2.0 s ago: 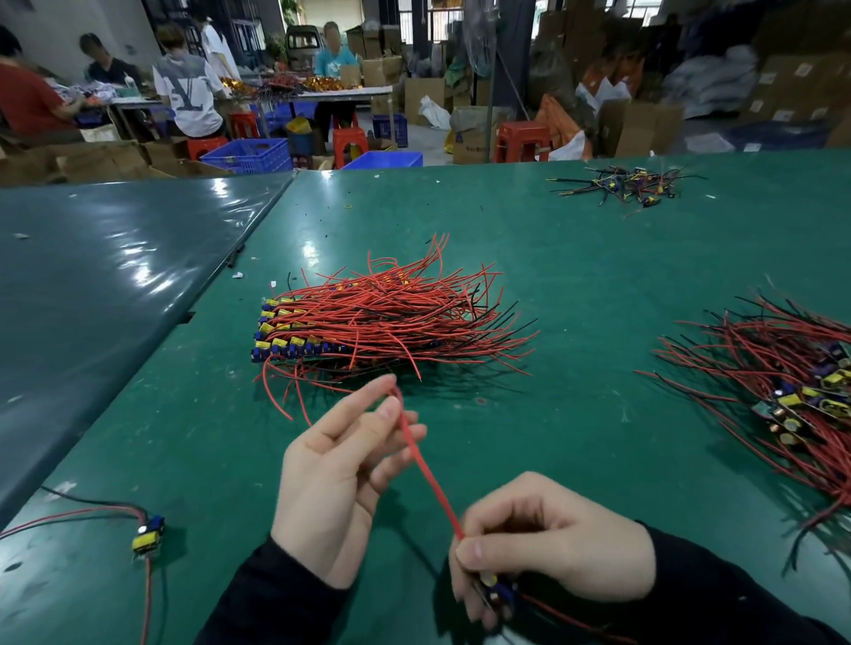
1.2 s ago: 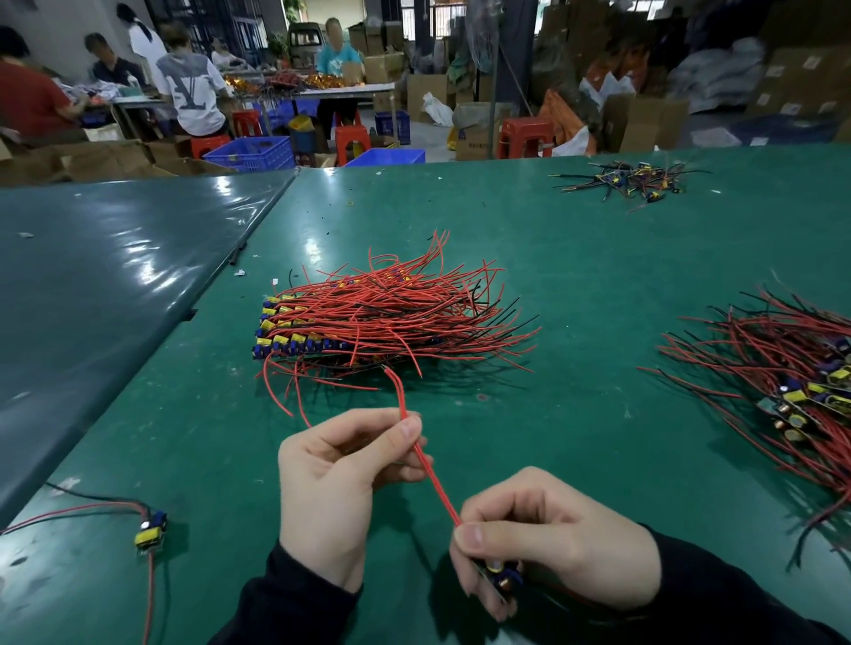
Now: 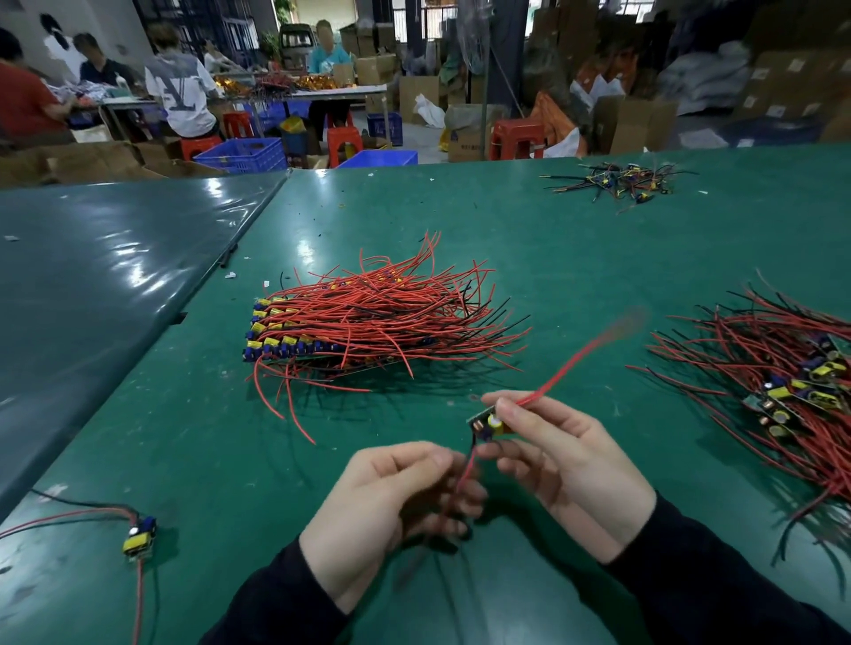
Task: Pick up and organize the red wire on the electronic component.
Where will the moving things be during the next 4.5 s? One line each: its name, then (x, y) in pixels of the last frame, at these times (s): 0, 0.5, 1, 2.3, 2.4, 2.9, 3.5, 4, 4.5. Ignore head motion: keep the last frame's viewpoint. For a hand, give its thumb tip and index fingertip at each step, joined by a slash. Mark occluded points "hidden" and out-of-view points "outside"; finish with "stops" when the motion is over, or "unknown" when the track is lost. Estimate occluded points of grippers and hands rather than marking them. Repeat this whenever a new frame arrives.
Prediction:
small circuit board with red and black wires: (488, 423) (472, 426) (443, 448) (468, 475) (470, 476) (476, 471) (469, 481) (471, 462) (472, 462)
left hand: (451, 458)/(483, 478) (438, 482)/(451, 455) (416, 423)/(430, 424) (460, 456)/(462, 448) (463, 454)/(469, 449) (399, 405)/(440, 417) (396, 398)/(412, 450) (387, 401)/(418, 400) (378, 399)/(396, 382)
right hand: (500, 423)/(479, 411) (482, 464)/(485, 435) (463, 484)/(461, 451) (452, 480)/(446, 473) (449, 478)/(441, 481) (456, 456)/(466, 496) (448, 468)/(458, 504) (459, 455)/(465, 493) (460, 453)/(469, 493)

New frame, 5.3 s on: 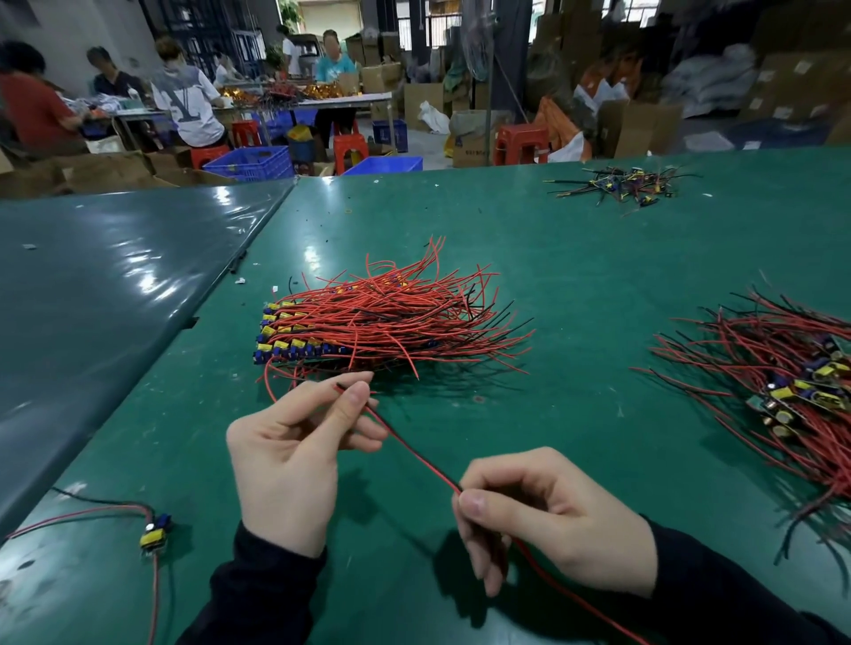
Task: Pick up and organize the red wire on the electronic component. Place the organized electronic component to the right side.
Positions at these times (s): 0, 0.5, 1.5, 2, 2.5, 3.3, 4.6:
small circuit board with red and black wires: (471, 500) (474, 498) (576, 520) hidden hidden hidden hidden
panel of circuit boards with red wires: (372, 319) (372, 319) (372, 319) (372, 319) (372, 319) (359, 320) (444, 474)
left hand: (363, 386)/(369, 377) (352, 375)/(365, 365) (344, 383)/(371, 373) (354, 383)/(388, 398) (452, 468)/(478, 446) (289, 315)/(279, 338) (414, 404)/(435, 424)
right hand: (454, 486)/(464, 526) (458, 486)/(470, 523) (590, 573)/(568, 553) unknown

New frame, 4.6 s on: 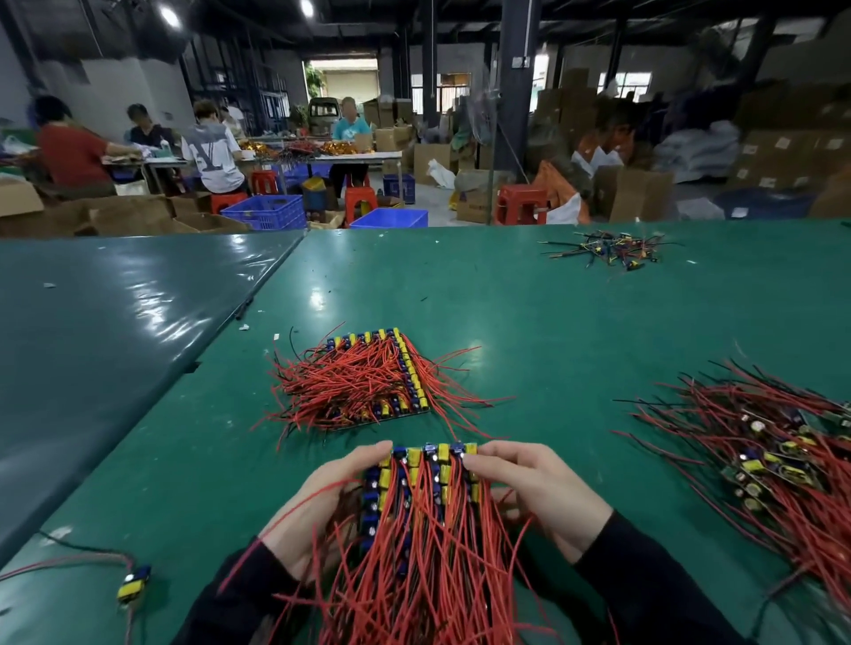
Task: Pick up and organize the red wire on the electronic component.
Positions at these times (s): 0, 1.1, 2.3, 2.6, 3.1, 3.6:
panel of circuit boards with red wires: (423, 532) (415, 562) (395, 572) (393, 568) (401, 568) (383, 560)
left hand: (395, 460)/(413, 481) (421, 500)/(425, 512) (415, 512)/(407, 524) (413, 509)/(399, 527) (416, 497)/(418, 513) (380, 470)/(392, 475)
right hand: (457, 462)/(463, 476) (445, 501)/(437, 518) (425, 513)/(427, 529) (422, 512)/(410, 525) (415, 496)/(412, 514) (474, 563)/(472, 552)

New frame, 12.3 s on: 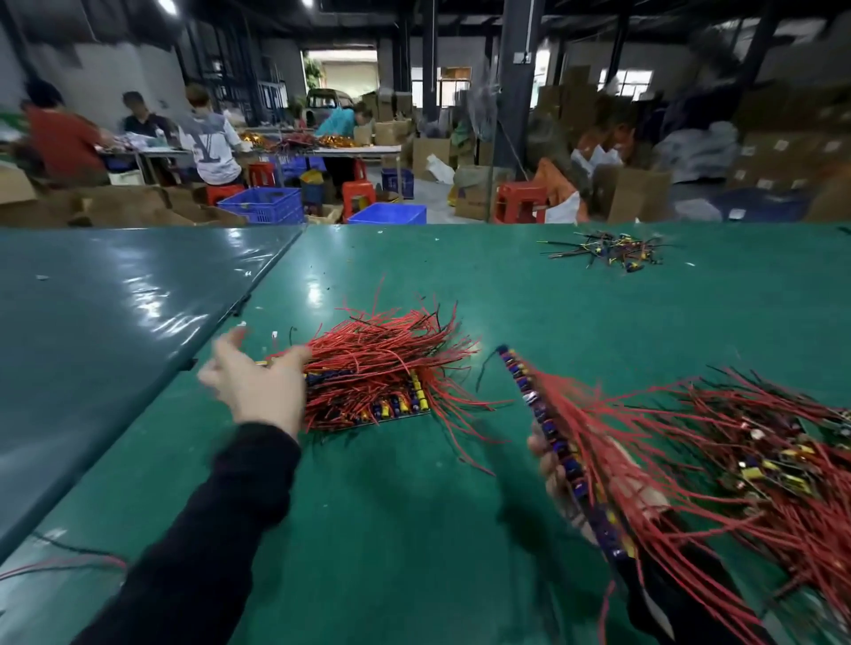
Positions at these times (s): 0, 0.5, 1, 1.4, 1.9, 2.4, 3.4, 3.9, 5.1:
strip of circuit boards with red wires: hidden hidden hidden (447, 452) (469, 489) (471, 497) (476, 501) (467, 505) (523, 523)
small circuit board with red and black wires: hidden hidden hidden hidden hidden hidden hidden (395, 490) (376, 464)

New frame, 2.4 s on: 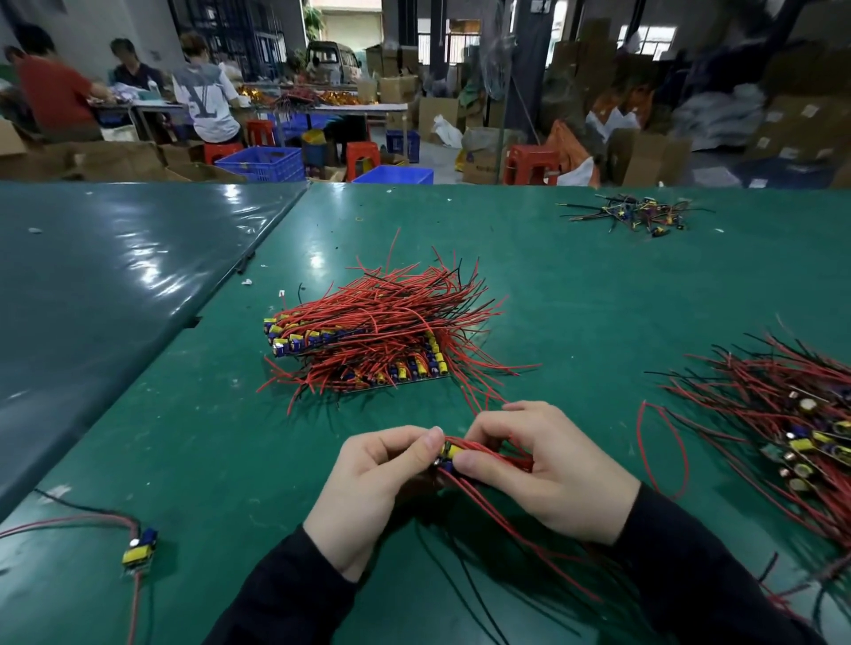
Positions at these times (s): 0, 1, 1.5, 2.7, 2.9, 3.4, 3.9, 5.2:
strip of circuit boards with red wires: (521, 465) (528, 470) (525, 475) (601, 498) stops
small circuit board with red and black wires: hidden hidden (430, 456) (402, 428) (397, 427) (393, 424) (442, 461) (441, 476)
left hand: (443, 436)/(457, 459) (460, 436)/(441, 480) (444, 417)/(447, 465) (404, 413)/(416, 413) (396, 405)/(413, 395) (398, 403)/(408, 393) (444, 431)/(445, 427) (425, 443)/(407, 412)
right hand: (448, 453)/(472, 472) (450, 464)/(463, 483) (454, 466)/(462, 484) (424, 465)/(456, 502) (409, 474)/(409, 528) (602, 337)/(550, 356) (419, 470)/(421, 485) (421, 480)/(409, 492)

